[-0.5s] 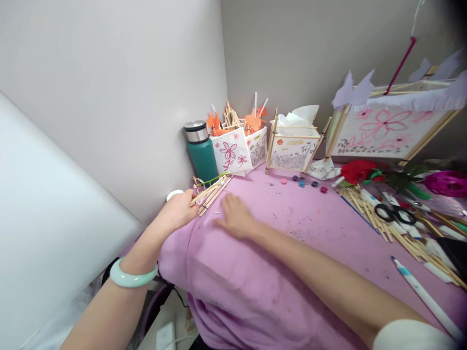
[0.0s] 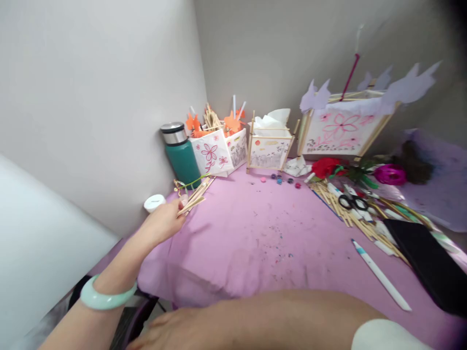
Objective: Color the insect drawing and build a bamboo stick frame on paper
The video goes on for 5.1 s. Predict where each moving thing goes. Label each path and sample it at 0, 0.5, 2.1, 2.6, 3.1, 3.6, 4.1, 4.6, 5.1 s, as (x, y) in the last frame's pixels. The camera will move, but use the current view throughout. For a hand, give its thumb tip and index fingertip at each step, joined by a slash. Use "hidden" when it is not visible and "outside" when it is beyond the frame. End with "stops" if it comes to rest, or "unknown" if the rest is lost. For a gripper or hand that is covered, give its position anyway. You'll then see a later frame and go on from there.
small bunch of bamboo sticks: (188, 206) hidden (282, 209) (293, 217) (275, 208) (276, 209) (273, 205) (276, 209) (281, 215)
white marker with teal band: (379, 274) (379, 274) (379, 274) (304, 233) (279, 231) (275, 231) (273, 228) (275, 230) (283, 224)
small white marker cap: hidden hidden hidden hidden hidden (368, 243) (301, 201) (295, 206) hidden
right hand: outside/(142, 348) (226, 277)/(227, 236) unknown

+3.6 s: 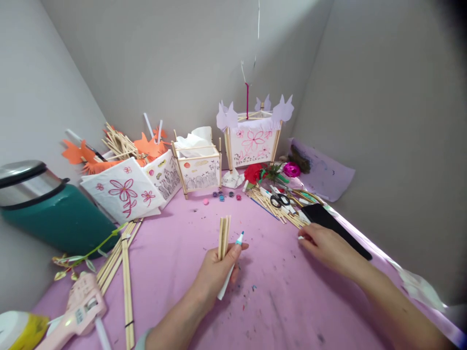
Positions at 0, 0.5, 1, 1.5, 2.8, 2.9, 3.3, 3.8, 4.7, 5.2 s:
small bunch of bamboo sticks: (223, 243) (220, 239) (223, 242) (231, 247) (215, 222) (216, 222) (231, 212) (229, 206) (219, 225) (217, 228)
white marker with teal band: (231, 266) (228, 261) (231, 263) (237, 250) (252, 185) stops
small white marker cap: (301, 238) (245, 223) (241, 232) hidden hidden hidden hidden hidden hidden hidden
left hand: (240, 243)/(246, 248) (236, 239)/(241, 244) (242, 245)/(246, 253) (238, 248)/(241, 267) (218, 231)/(226, 236) (222, 235)/(229, 232) (208, 239)/(211, 223) (208, 233)/(210, 224) (218, 230)/(222, 227) (124, 172)/(126, 157)
right hand: (301, 236)/(299, 239) (246, 218)/(242, 218) (241, 227)/(240, 227) (237, 232)/(239, 244) (213, 225)/(205, 221) (208, 229)/(202, 231) (226, 211)/(223, 213) (222, 215)/(219, 217) (218, 240)/(216, 248) (216, 235)/(209, 242)

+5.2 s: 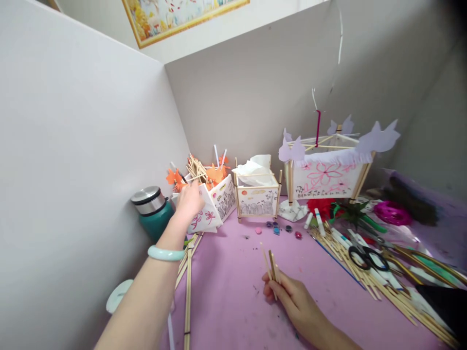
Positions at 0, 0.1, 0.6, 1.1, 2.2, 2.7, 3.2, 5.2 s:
small bunch of bamboo sticks: (272, 270) (273, 270) (271, 270) (271, 268) (301, 256) (309, 258) (310, 254) (234, 217)
paper panel with pink flower drawing: (201, 210) (201, 210) (202, 211) (197, 212) (258, 243) (265, 236) (198, 213) (198, 213)
left hand: (199, 196)/(202, 183) (199, 198)/(203, 186) (195, 200)/(208, 190) (194, 197)/(208, 191) (265, 233)/(272, 230) (292, 245)/(294, 240) (298, 279)/(306, 267) (243, 257)/(244, 241)
right hand: (272, 280)/(263, 283) (272, 280)/(263, 283) (272, 280)/(264, 285) (272, 281)/(263, 284) (286, 263)/(286, 250) (289, 263)/(291, 265) (291, 263)/(292, 261) (232, 222)/(232, 229)

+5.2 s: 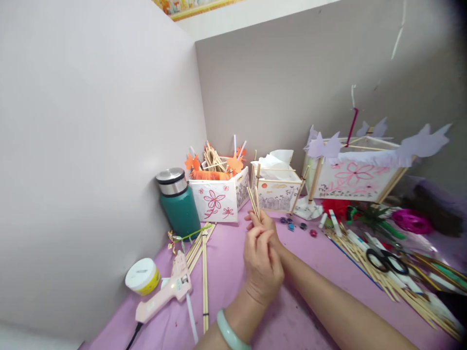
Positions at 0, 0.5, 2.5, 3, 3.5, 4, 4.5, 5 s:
small bunch of bamboo sticks: (255, 208) (243, 227) hidden (306, 257) (261, 250) (263, 270) (277, 231) (264, 310)
white tissue sheet: (278, 159) (278, 159) (286, 159) (326, 267) (341, 340) (306, 304) (327, 272) (323, 334)
left hand: (271, 247)/(273, 231) (255, 227)/(259, 229) unknown
right hand: (254, 212)/(251, 219) (254, 244)/(249, 245) (298, 134)/(302, 146) (326, 237)/(329, 250) (335, 241)/(337, 255) (344, 294)/(346, 286) (375, 284)/(361, 280) outside

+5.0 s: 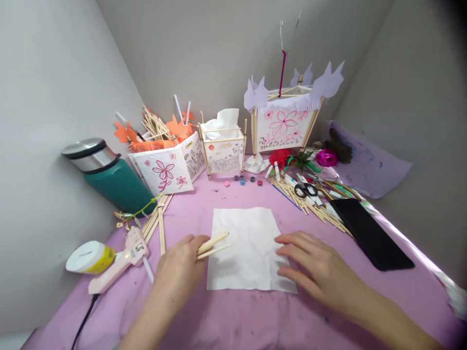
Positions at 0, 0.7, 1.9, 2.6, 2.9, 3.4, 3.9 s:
small bunch of bamboo sticks: (209, 248) (230, 238) (221, 226) (229, 240) (234, 237) (229, 252) (228, 256)
left hand: (204, 255)/(217, 246) (217, 235)/(227, 216) (210, 236)/(224, 227) (217, 238)/(223, 222) (222, 234)/(227, 218) (215, 243)/(220, 225) (216, 250)/(217, 231)
right hand: (278, 268)/(272, 260) (252, 240)/(255, 215) (224, 348)/(204, 294) (267, 274)/(272, 239) (256, 237)/(255, 216) (252, 257)/(253, 227) (274, 266)/(277, 234)

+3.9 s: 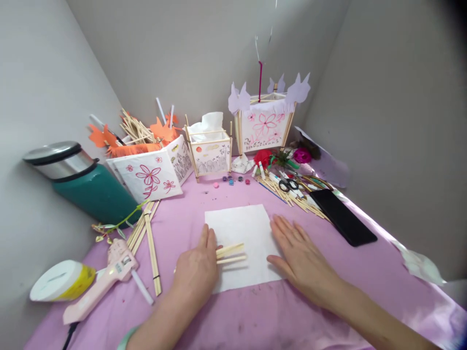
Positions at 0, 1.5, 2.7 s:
small bunch of bamboo sticks: (225, 255) (206, 277) (218, 216)
left hand: (213, 250)/(211, 232) (215, 275)/(222, 279) (231, 219)/(226, 228)

